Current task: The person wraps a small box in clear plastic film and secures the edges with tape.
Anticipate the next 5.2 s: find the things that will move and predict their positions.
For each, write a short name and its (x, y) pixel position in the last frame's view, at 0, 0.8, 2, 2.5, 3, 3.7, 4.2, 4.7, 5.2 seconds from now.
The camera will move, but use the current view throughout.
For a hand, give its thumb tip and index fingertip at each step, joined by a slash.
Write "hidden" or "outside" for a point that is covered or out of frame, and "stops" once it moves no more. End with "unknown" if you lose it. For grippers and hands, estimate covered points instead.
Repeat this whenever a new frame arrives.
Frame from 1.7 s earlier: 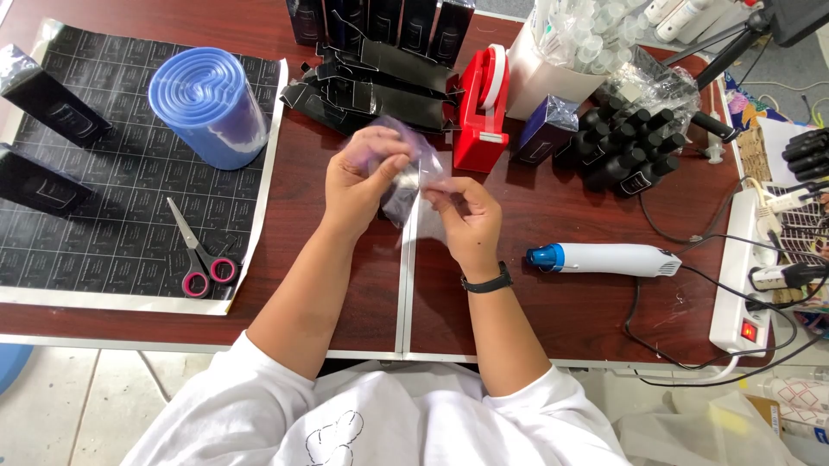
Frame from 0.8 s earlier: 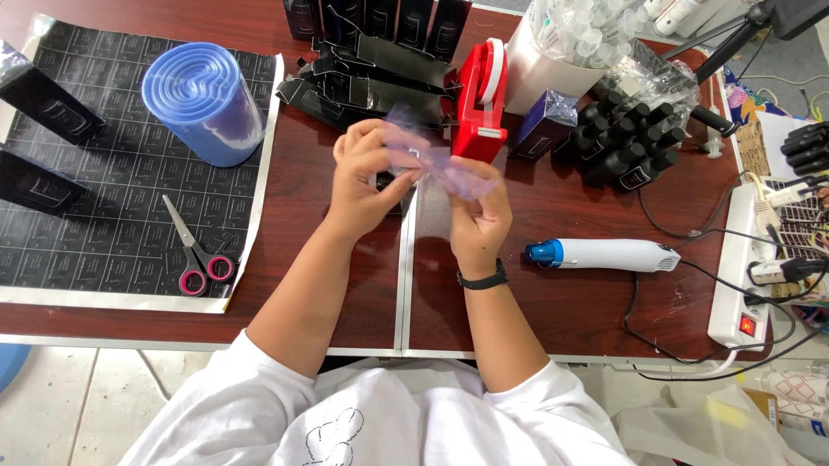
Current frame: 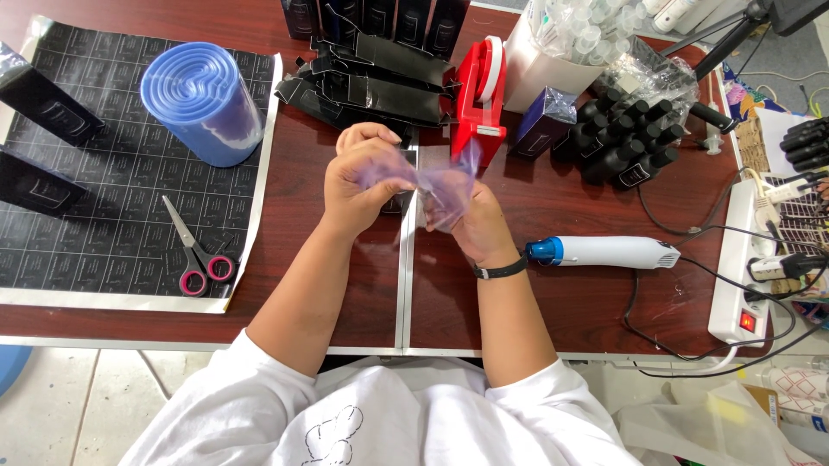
clear purple-tinted plastic film sleeve: (425, 184) (516, 255) (439, 220) (423, 166) (427, 201) (431, 132) (424, 110) (416, 111) (378, 80)
small black box: (394, 192) (394, 192) (394, 192) (394, 192) (394, 192) (394, 192) (394, 192) (394, 192) (386, 166)
left hand: (417, 180)/(412, 174) (411, 170)/(437, 161) (375, 159)/(374, 166) (372, 161)/(372, 164) (378, 175)/(376, 173) (379, 152)/(376, 155) (378, 163)/(378, 168) (384, 210)/(378, 107) (387, 156)/(372, 105)
right hand: (451, 177)/(439, 184) (487, 199)/(496, 179) (424, 160)/(432, 152) (416, 149)/(425, 142) (420, 150)/(430, 144) (422, 129)/(437, 130) (420, 142)/(428, 142) (414, 145)/(419, 147) (386, 204)/(399, 149)

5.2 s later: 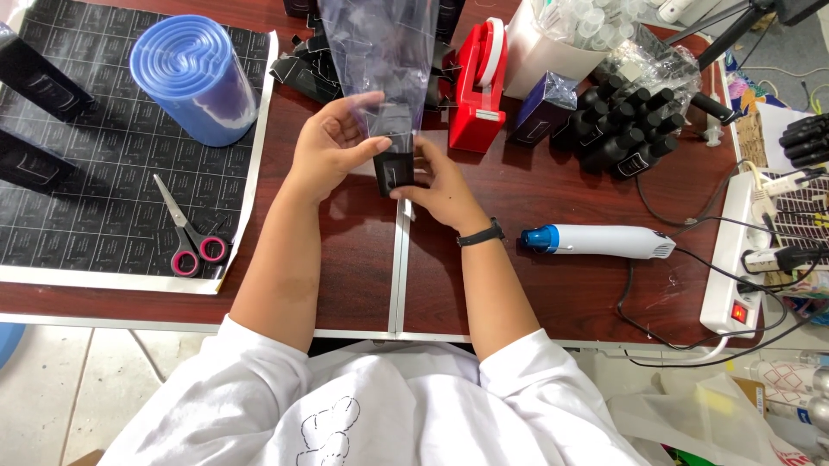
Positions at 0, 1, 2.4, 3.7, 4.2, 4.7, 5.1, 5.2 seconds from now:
clear purple-tinted plastic film sleeve: (382, 65) (409, 61) (408, 90) (399, 83) (418, 94) (410, 85) (381, 77) (402, 97)
small black box: (392, 153) (417, 108) (416, 115) (405, 105) (425, 111) (417, 105) (389, 94) (407, 108)
left hand: (389, 144)/(375, 91) (414, 152)/(396, 120) (416, 142)/(402, 103) (409, 134)/(395, 99) (427, 150)/(408, 107) (421, 143)/(406, 108) (394, 126)/(377, 94) (408, 137)/(394, 105)
right hand: (388, 194)/(401, 138) (410, 155)/(448, 113) (423, 163)/(442, 144) (402, 161)/(445, 125) (414, 155)/(452, 133) (413, 149)/(445, 130) (427, 175)/(434, 114) (442, 168)/(427, 111)

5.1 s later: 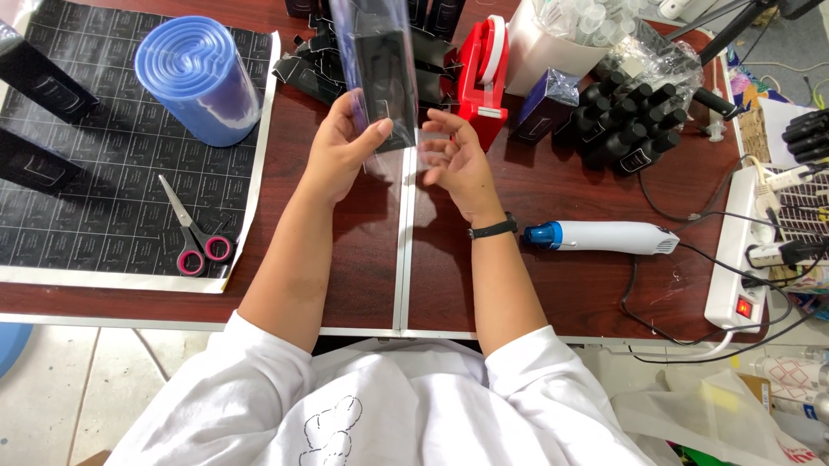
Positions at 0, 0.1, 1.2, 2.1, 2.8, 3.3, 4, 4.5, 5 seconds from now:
clear purple-tinted plastic film sleeve: (377, 78) (398, 96) (405, 136) (412, 156) (415, 158) (414, 161) (410, 167) stops
small black box: (385, 93) (402, 107) (405, 149) (413, 168) (414, 169) (414, 167) (410, 172) (409, 177) (410, 180)
left hand: (391, 126)/(374, 94) (404, 137)/(390, 105) (403, 181)/(385, 140) (399, 215)/(391, 159) (398, 214)/(398, 164) (396, 196)/(370, 125) (403, 216)/(392, 155) (397, 217)/(399, 163) (389, 205)/(406, 170)
right hand: (424, 174)/(431, 114) (439, 167)/(424, 111) (402, 186)/(418, 145) (403, 214)/(417, 170) (399, 221)/(417, 143) (406, 195)/(442, 128) (415, 191)/(429, 162) (421, 197)/(419, 172) (418, 203)/(416, 175)

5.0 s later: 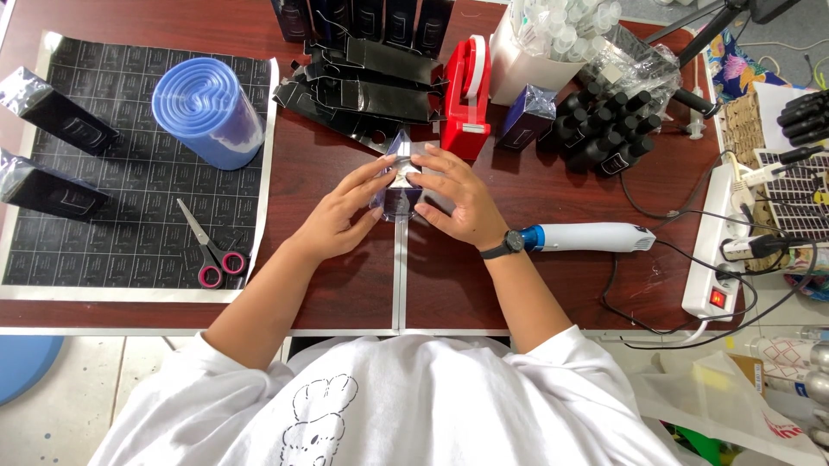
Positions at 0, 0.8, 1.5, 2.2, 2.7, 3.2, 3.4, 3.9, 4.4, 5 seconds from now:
left hand: (382, 208)/(397, 173) (381, 204)/(399, 173) (381, 203)/(400, 174) (385, 207)/(401, 173) (394, 198)/(402, 173) (398, 179)/(399, 173) (399, 170)/(395, 168) (401, 172)/(397, 168) (403, 172)/(396, 163) (400, 170)/(388, 134)
right hand: (411, 206)/(407, 178) (418, 205)/(412, 175) (413, 203)/(409, 174) (432, 185)/(420, 158) (407, 187)/(410, 162) (412, 176)/(410, 164) (413, 172)/(411, 163) (413, 166)/(410, 163) (411, 167)/(412, 163) (407, 168)/(413, 138)

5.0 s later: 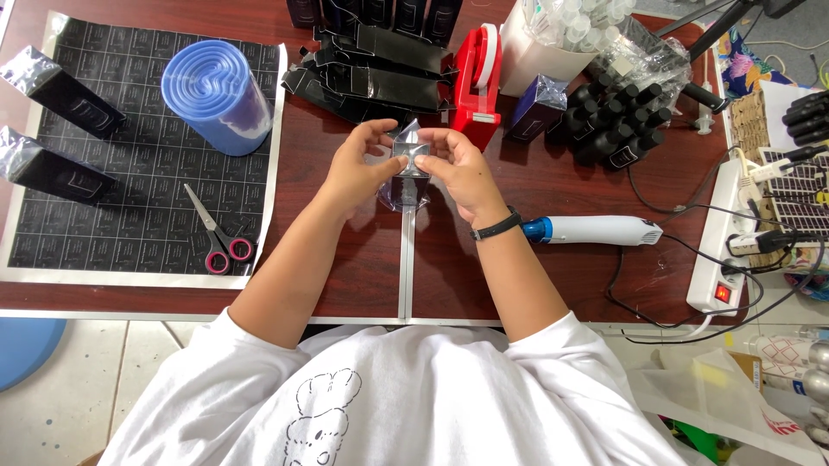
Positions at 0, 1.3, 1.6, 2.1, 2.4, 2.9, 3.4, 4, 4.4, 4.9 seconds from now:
left hand: (404, 163)/(393, 127) (400, 147)/(399, 140) (400, 148)/(400, 135) (408, 149)/(412, 134) (409, 156)/(411, 137) (406, 157)/(405, 147) (406, 173)/(403, 151) (401, 168)/(403, 157) (402, 169)/(402, 158) (403, 196)/(401, 175)
right hand: (412, 162)/(418, 131) (412, 163)/(419, 135) (413, 164)/(418, 137) (412, 162)/(419, 138) (413, 161)/(418, 138) (408, 158)/(410, 137) (411, 159)/(416, 149) (410, 160)/(413, 151) (410, 164)/(412, 158) (412, 173)/(414, 167)

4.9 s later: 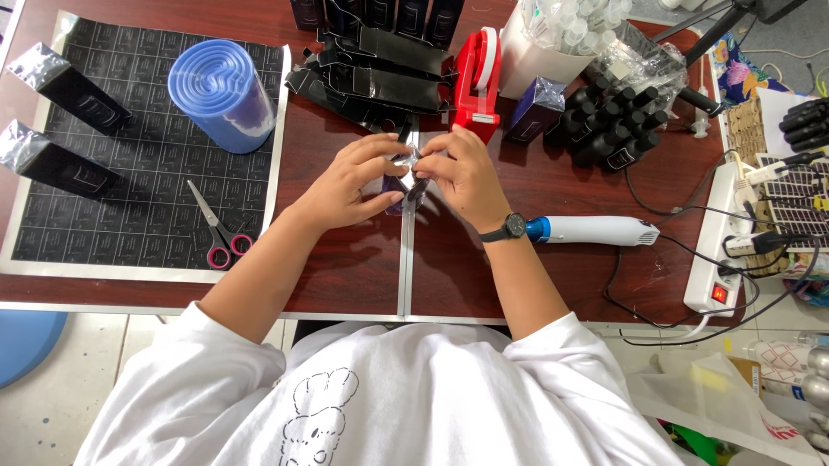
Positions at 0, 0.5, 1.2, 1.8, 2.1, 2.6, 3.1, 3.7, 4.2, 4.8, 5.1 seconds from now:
strip of clear tape: hidden hidden hidden hidden hidden (481, 102) (487, 100) (486, 108) (485, 121) (484, 124) (476, 142)
left hand: (405, 195)/(403, 174) (399, 210)/(400, 178) (390, 208)/(404, 183) (399, 207)/(405, 183) (401, 203)/(405, 184) (403, 203)/(404, 181) (406, 202)/(406, 183) stops
right hand: (413, 173)/(416, 168) (404, 193)/(405, 169) (414, 196)/(414, 154) (417, 196)/(411, 176) (415, 197)/(411, 176) (485, 114)/(495, 105) (485, 106)/(487, 112) (489, 113)/(488, 121) (482, 129)/(483, 133) (481, 131)/(477, 137) (472, 146)/(471, 150)

